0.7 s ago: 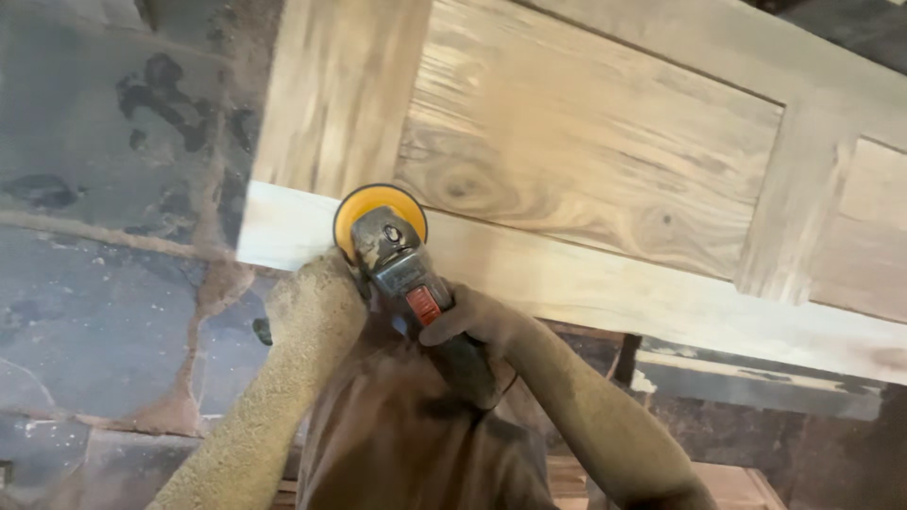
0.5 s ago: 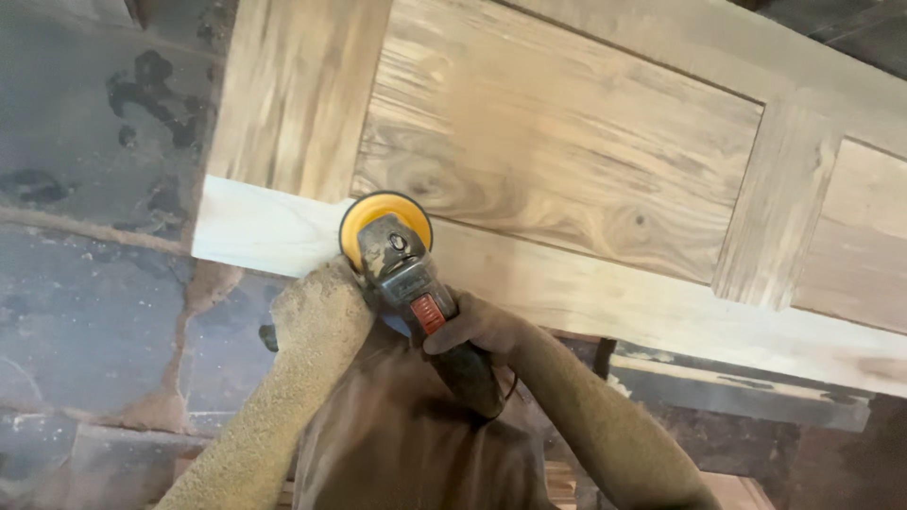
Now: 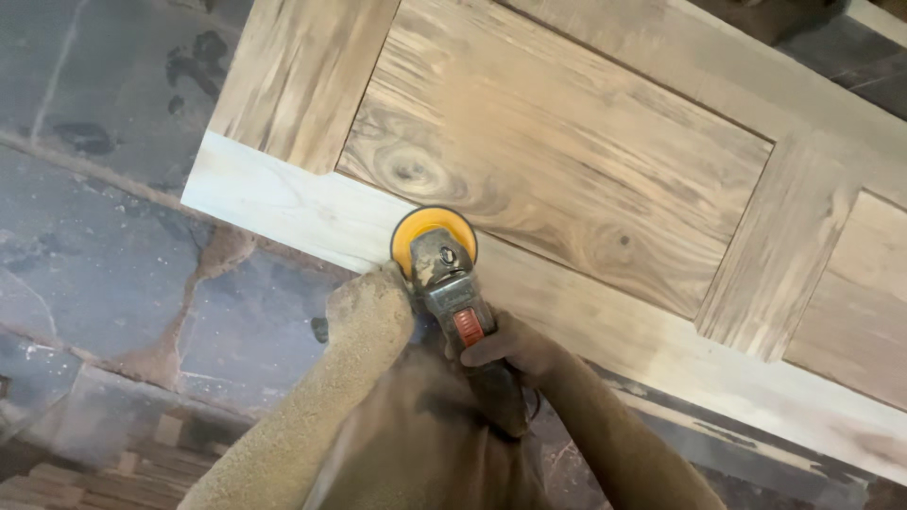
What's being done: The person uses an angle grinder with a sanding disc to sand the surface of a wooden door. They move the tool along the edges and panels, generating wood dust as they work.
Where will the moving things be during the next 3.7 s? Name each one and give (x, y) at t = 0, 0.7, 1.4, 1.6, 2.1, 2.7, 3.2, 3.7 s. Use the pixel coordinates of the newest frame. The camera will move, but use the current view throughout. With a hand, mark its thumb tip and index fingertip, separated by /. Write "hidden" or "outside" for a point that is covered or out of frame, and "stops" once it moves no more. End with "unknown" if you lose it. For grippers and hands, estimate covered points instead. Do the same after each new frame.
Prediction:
angle grinder with yellow sanding disc: (458, 305) (538, 334) (603, 362) (618, 367) (681, 388) (754, 429) (669, 387) (476, 296)
left hand: (396, 291)/(393, 287) (480, 312)/(471, 308) (542, 339)/(536, 330) (561, 344)/(553, 332) (624, 352)/(617, 343) (694, 380)/(688, 368) (630, 370)/(636, 325) (419, 308)/(401, 266)
right hand: (468, 361)/(452, 336) (550, 396)/(530, 366) (614, 425)/(588, 393) (631, 434)/(605, 396) (688, 451)/(659, 414) (752, 483)/(719, 453) (662, 439)/(630, 397) (491, 348)/(467, 322)

